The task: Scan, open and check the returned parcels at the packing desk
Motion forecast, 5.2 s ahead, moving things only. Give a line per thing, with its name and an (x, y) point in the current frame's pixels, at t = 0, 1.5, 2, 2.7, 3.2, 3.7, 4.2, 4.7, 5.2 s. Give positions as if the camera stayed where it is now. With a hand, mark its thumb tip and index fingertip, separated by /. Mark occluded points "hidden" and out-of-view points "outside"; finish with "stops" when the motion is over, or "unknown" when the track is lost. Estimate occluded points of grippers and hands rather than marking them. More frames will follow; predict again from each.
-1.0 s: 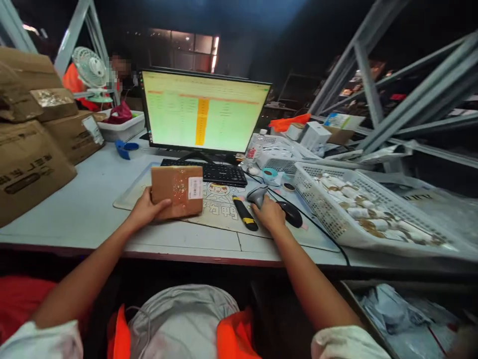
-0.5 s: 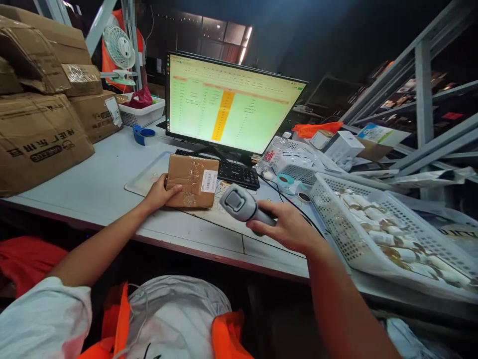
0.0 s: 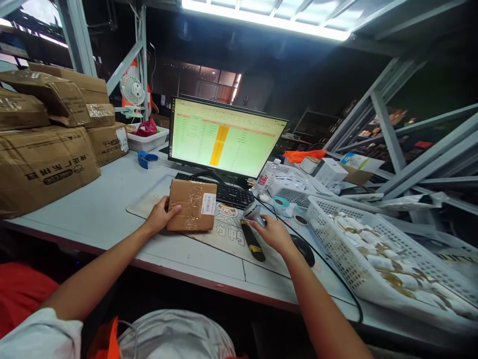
small brown cardboard parcel: (192, 205) (194, 209) (167, 225) (165, 227) (166, 226) (159, 229) (199, 237) (182, 229) (181, 225)
gray barcode scanner: (255, 213) (268, 229) stops
black and yellow utility knife: (252, 241) (246, 231) (231, 234) (208, 226) (203, 243) (222, 220) (231, 214) (217, 223) (217, 225)
left hand: (182, 206)/(176, 202) (169, 213)/(174, 200) (161, 252)/(170, 235) (166, 204)/(165, 202) (164, 203)/(163, 201) (134, 224)/(126, 216) (196, 267)/(200, 230) (187, 242)/(182, 219) (183, 245)/(181, 222)
right hand: (251, 222)/(257, 221) (240, 235)/(243, 228) (236, 230)/(228, 223) (202, 229)/(198, 219) (202, 249)/(194, 237) (216, 223)/(213, 214) (225, 215)/(226, 209) (214, 223)/(212, 214) (213, 229)/(209, 219)

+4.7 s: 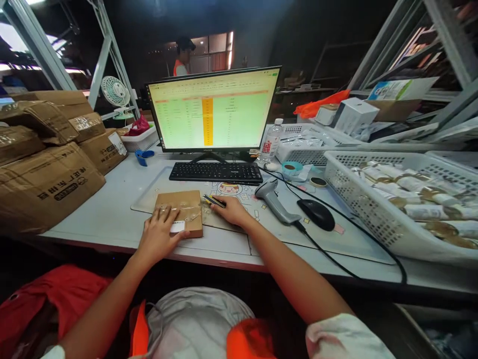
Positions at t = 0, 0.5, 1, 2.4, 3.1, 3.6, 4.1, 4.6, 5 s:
black and yellow utility knife: (216, 201) (216, 204) (218, 204) (224, 210) (235, 202) (173, 203) (248, 203) (251, 208) (254, 213)
left hand: (187, 225)/(179, 205) (184, 228)/(178, 207) (180, 226)/(176, 208) (179, 226)/(175, 211) (177, 227)/(178, 215) (178, 229)/(180, 219) (175, 230)/(179, 218) (180, 235)/(176, 219) (180, 234)/(176, 219)
right hand: (213, 202)/(211, 194) (211, 208)/(208, 200) (211, 207)/(209, 199) (209, 211)/(208, 204) (224, 207)/(222, 197) (164, 201)/(165, 205) (235, 199)/(235, 204) (207, 200)/(207, 190) (174, 206)/(173, 199)

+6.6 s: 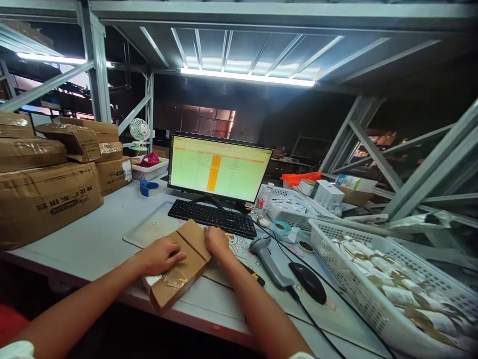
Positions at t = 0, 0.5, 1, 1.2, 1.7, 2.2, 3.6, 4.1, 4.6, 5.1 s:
small brown cardboard parcel: (179, 267) (179, 263) (179, 262) (179, 262) (183, 261) (177, 255) (175, 253) (176, 252) (178, 252) (177, 257)
black and yellow utility knife: (253, 275) (253, 275) (253, 275) (253, 275) (253, 275) (228, 264) (223, 294) (220, 304) (235, 263) (246, 274)
left hand: (185, 256)/(175, 262) (174, 245)/(165, 258) (171, 240)/(159, 255) (166, 237)/(155, 254) (184, 275)/(177, 271) (194, 251)/(181, 255) (193, 243)/(181, 256) (193, 242)/(182, 255) (198, 254)/(191, 255) (202, 257)/(192, 260)
right hand: (207, 229)/(209, 236) (209, 232)/(211, 237) (208, 234)/(210, 238) (210, 233)/(211, 238) (228, 236)/(230, 231) (228, 266)/(228, 253) (219, 275)/(209, 264) (215, 284)/(205, 272) (226, 259)/(225, 248) (194, 242)/(202, 230)

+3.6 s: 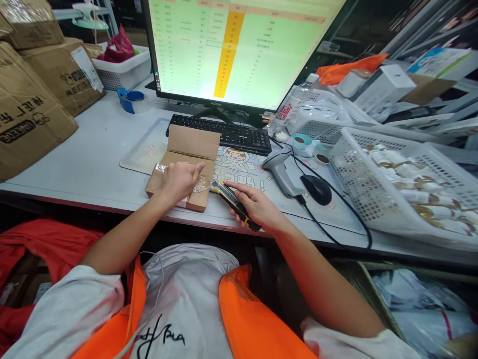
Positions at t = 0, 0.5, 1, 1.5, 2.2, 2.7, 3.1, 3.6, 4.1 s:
small brown cardboard parcel: (184, 176) (184, 175) (186, 174) (186, 179) (192, 178) (181, 179) (182, 186) (191, 183) (201, 177)
black and yellow utility knife: (235, 204) (233, 212) (248, 179) (260, 187) stops
left hand: (204, 164)/(191, 177) (203, 163)/(191, 176) (210, 174)/(201, 176) (215, 177)/(204, 180) (193, 214)/(186, 219) (176, 176)/(177, 174) (176, 175)/(180, 164) (192, 187)/(180, 167) (155, 169)/(161, 147)
right hand: (235, 192)/(223, 183) (231, 201)/(219, 191) (241, 176)/(239, 166) (203, 163)/(211, 149) (213, 162)/(218, 149) (185, 180)/(185, 182) (174, 196)/(175, 193) (222, 183)/(227, 164) (259, 173)/(261, 171)

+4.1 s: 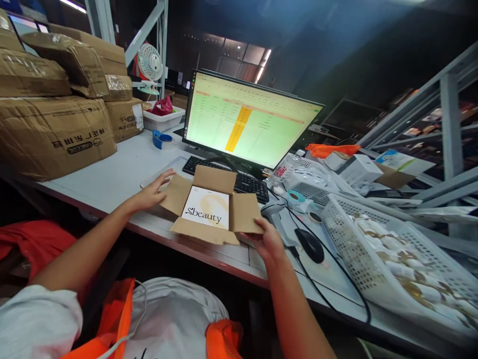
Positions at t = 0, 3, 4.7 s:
small brown cardboard parcel: (208, 208) (222, 199) (202, 208)
flat cream beauty product box: (207, 208) (163, 170) (150, 264)
left hand: (173, 194)/(180, 178) (146, 180)/(114, 166) (139, 252)/(135, 230)
right hand: (255, 216)/(257, 214) (238, 226)/(233, 236) (276, 232)/(277, 240)

